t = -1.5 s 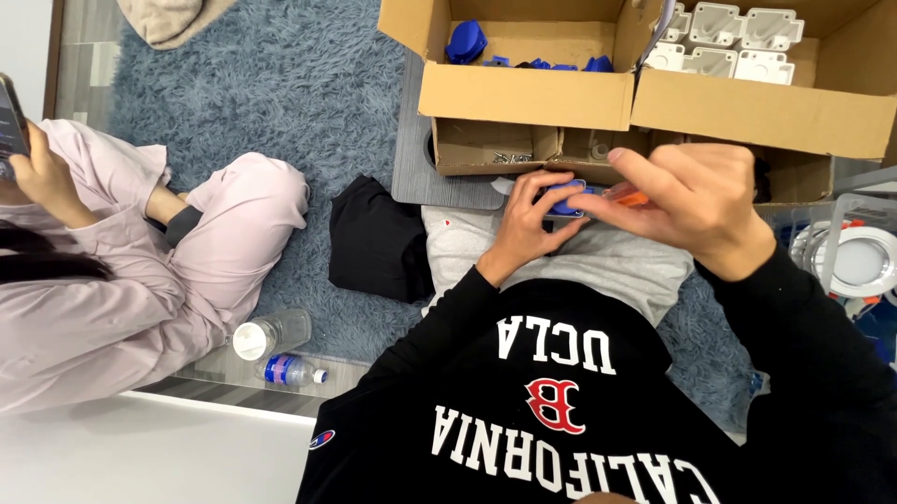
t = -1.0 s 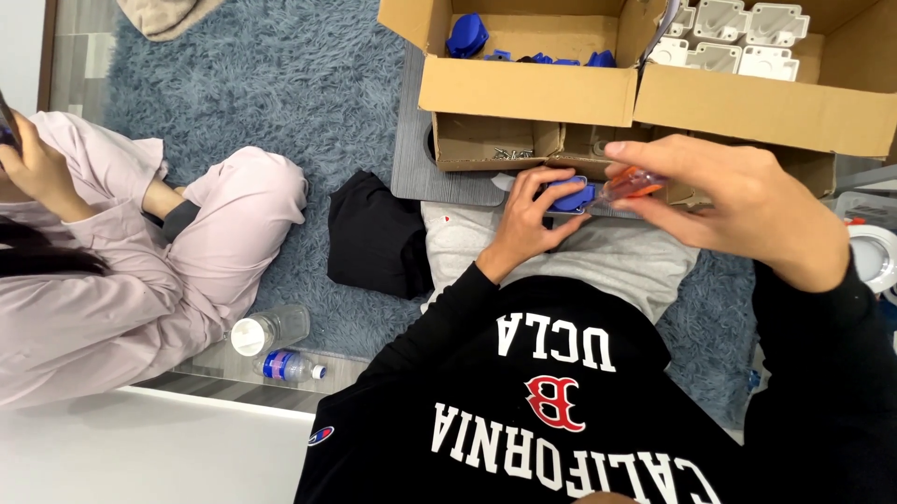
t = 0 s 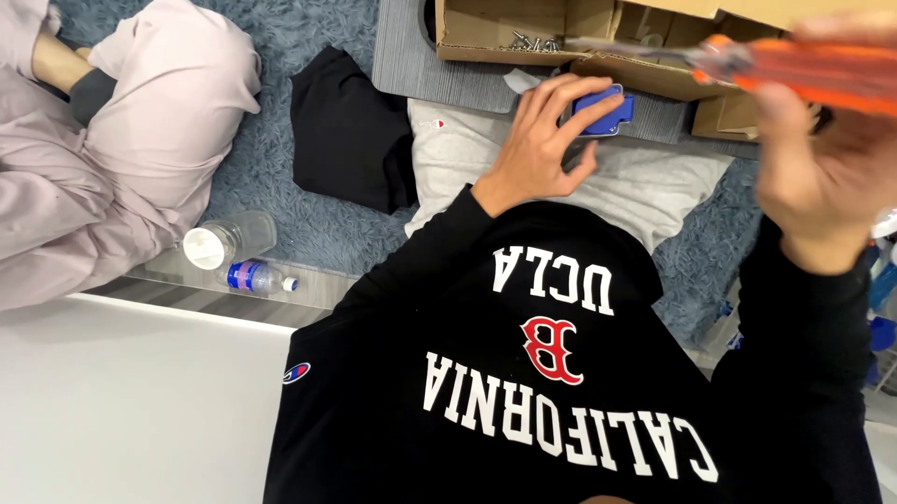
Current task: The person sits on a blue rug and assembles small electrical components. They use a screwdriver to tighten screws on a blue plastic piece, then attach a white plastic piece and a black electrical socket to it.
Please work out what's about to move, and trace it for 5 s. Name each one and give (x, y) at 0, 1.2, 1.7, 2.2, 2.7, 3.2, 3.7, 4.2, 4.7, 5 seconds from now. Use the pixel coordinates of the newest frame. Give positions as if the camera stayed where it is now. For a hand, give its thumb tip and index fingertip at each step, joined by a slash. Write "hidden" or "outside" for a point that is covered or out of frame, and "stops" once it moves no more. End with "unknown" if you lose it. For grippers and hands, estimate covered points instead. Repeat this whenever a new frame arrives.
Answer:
orange-handled screwdriver: (764, 64) (717, 51) (814, 63) (835, 65) (845, 83) (840, 96) (793, 120) (618, 115) (607, 98) (636, 104)
small metal screw: hidden (565, 33) (579, 24) (588, 26) (581, 49) (570, 76) (555, 128) hidden hidden hidden
left hand: (593, 142)/(616, 99) (629, 155)/(610, 99) (561, 49)/(548, 18) (566, 35)/(573, 18) (576, 53)/(579, 37) (579, 86)/(565, 80) (585, 156)/(579, 115) (621, 157)/(638, 78) (615, 122)/(616, 52) (641, 134)/(657, 63)
right hand: (765, 79)/(813, 30) (711, 55)/(801, 9) (858, 81)/(881, 63) (882, 71)/outside outside outside (825, 105)/outside (689, 152)/(729, 70) (639, 128)/(646, 106) (590, 147)/(628, 104)

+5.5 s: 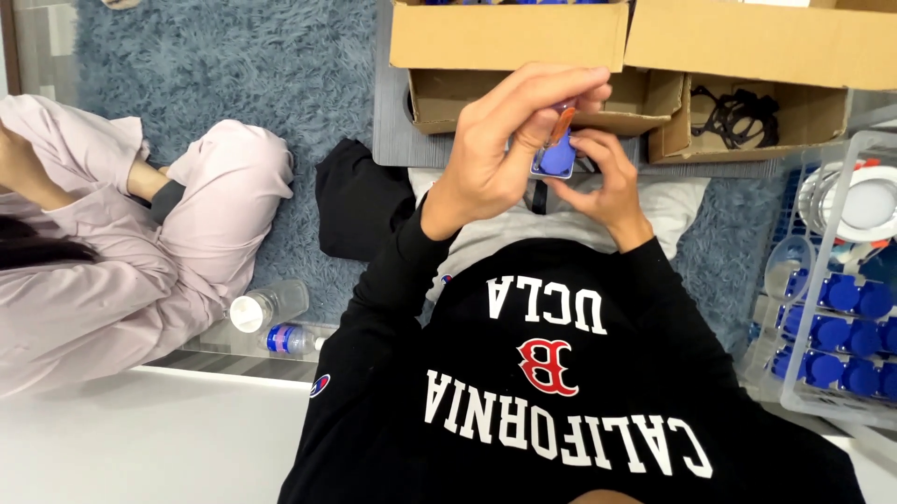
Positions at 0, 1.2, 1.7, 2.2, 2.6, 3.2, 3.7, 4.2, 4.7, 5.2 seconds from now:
orange-handled screwdriver: (559, 126) (548, 133) (548, 141) (550, 154) (551, 158) (554, 156) (551, 157) (547, 151) (551, 160) (480, 151)
blue-capped socket with white base: (555, 155) (555, 160) (558, 172) (560, 175) (560, 174) (560, 169) stops
left hand: (551, 111)/(597, 78) (538, 114)/(587, 92) (570, 135)/(580, 99) (530, 145)/(568, 124) (529, 147)/(579, 125) (540, 149)/(584, 121) (571, 188)/(584, 121) (532, 146)/(565, 108) (531, 161)/(568, 133) (504, 150)/(467, 105)
right hand: (547, 176)/(574, 140) (548, 179)/(573, 144) (547, 185)/(574, 151) stops

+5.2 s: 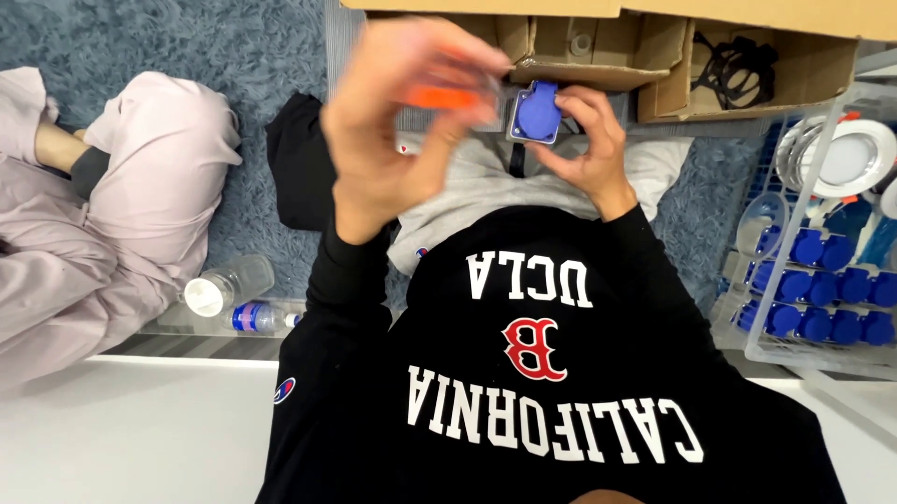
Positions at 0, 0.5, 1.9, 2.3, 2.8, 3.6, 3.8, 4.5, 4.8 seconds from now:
orange-handled screwdriver: (455, 95) (435, 16) (370, 94) (381, 93) (389, 88) (381, 116) (410, 118) (495, 150) (523, 157)
small metal screw: hidden hidden (532, 85) (546, 88) (562, 88) (516, 134) hidden hidden hidden
left hand: (484, 94)/(437, 30) (452, 25)/outside (373, 109)/(237, 60) (379, 109)/(251, 55) (401, 101)/(255, 48) (392, 132)/(268, 74) (429, 130)/(327, 71) (521, 160)/(487, 118) (551, 181)/(539, 124)
right hand: (529, 142)/(559, 98) (528, 142)/(561, 100) (538, 93)/(538, 77) (556, 91)/(562, 80) (570, 91)/(577, 79) (567, 147)/(535, 121) (555, 139)/(519, 117) (530, 138)/(527, 117) (534, 138)/(528, 120)

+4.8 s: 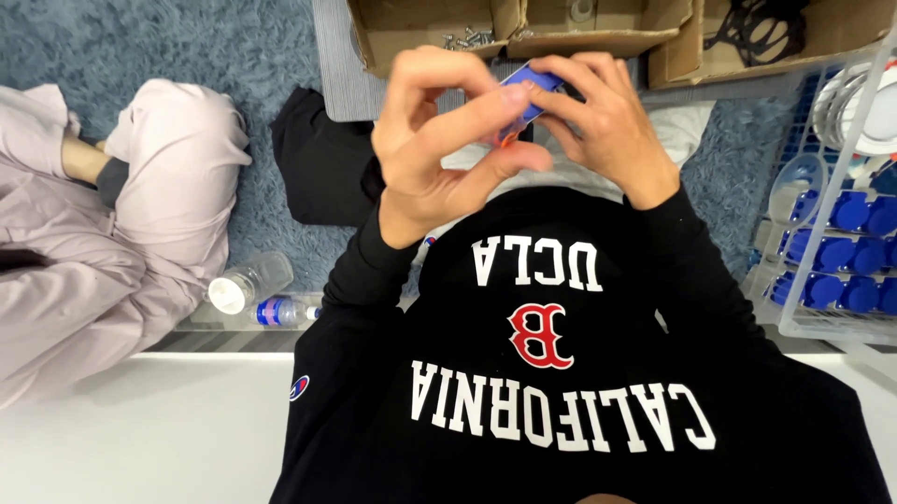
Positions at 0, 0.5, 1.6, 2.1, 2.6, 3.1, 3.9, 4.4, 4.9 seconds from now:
orange-handled screwdriver: (507, 134) (508, 94) (500, 96) (503, 98) (503, 90) (507, 94) (507, 100) (508, 102) (512, 105)
left hand: (542, 158)/(521, 95) (513, 109)/(541, 41) (515, 134)/(531, 33) (530, 120)/(532, 40) (522, 96)/(528, 18) (500, 91)/(539, 21) (496, 97)/(546, 28) (498, 91)/(554, 53) (536, 134)/(544, 36)

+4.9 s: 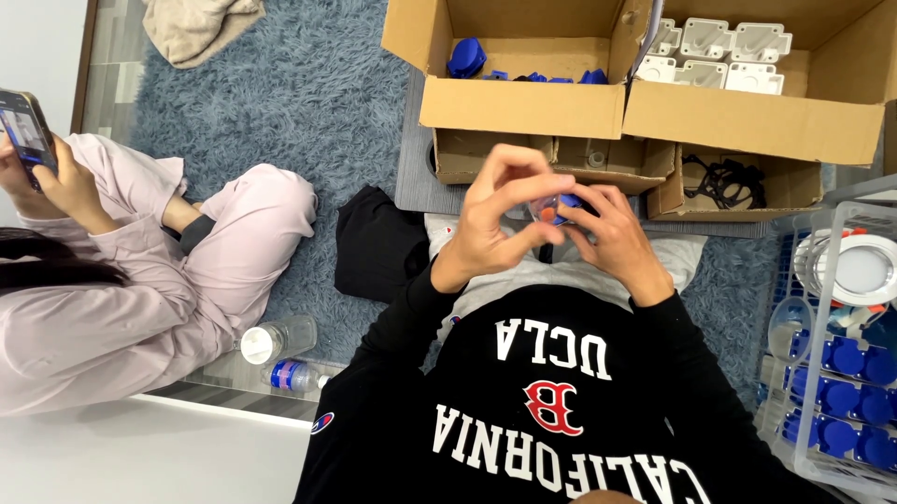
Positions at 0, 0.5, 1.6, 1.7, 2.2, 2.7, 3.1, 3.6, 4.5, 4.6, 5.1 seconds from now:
orange-handled screwdriver: (547, 213) (548, 213) (553, 214) (548, 215) (551, 217) (558, 228) (574, 325) (591, 325) hidden hidden hidden
blue-capped socket with white base: (561, 210) (558, 214) (560, 210) (558, 213) (559, 217) (555, 230) (556, 221) (572, 222) (551, 254) (553, 249) (567, 243)
left hand: (562, 234)/(571, 175) (545, 215)/(574, 186) (564, 225)/(580, 183) (552, 215)/(582, 187) (554, 219)/(576, 193) (548, 234)/(577, 205) (581, 345)/(605, 323) (590, 330)/(610, 320) (518, 237)/(560, 226) (526, 237)/(551, 212) (552, 266)/(546, 200)
right hand: (564, 223)/(555, 209) (564, 223)/(553, 208) (567, 224)/(559, 212) (564, 223)/(557, 210) (565, 222)/(562, 216) (572, 231)/(582, 239) (558, 237)/(558, 215) (575, 243)/(587, 212) (561, 275)/(571, 250) (565, 274)/(576, 234) (565, 272)/(583, 217)

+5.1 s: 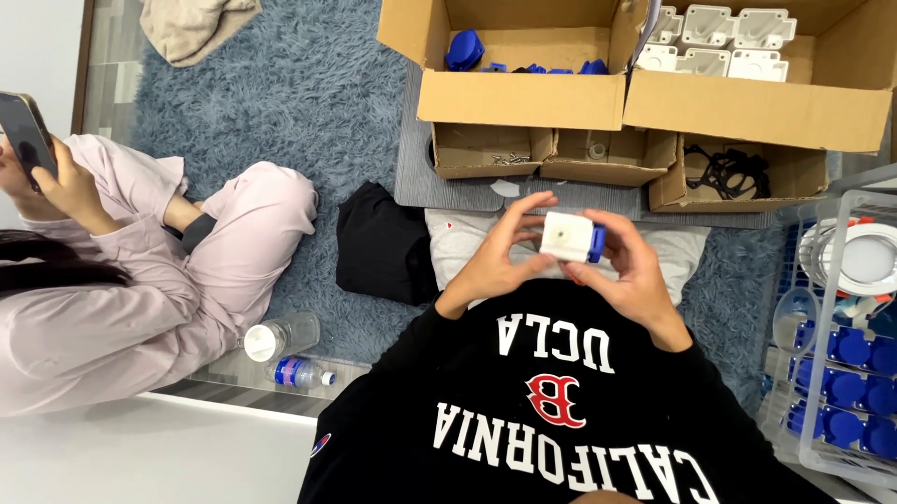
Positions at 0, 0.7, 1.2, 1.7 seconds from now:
left hand: (557, 262)/(550, 195) (558, 266)/(551, 201) (564, 279)/(562, 219) (542, 244)/(557, 207)
right hand: (570, 268)/(589, 211) (571, 270)/(582, 216) (585, 248)/(584, 202) (560, 275)/(564, 237)

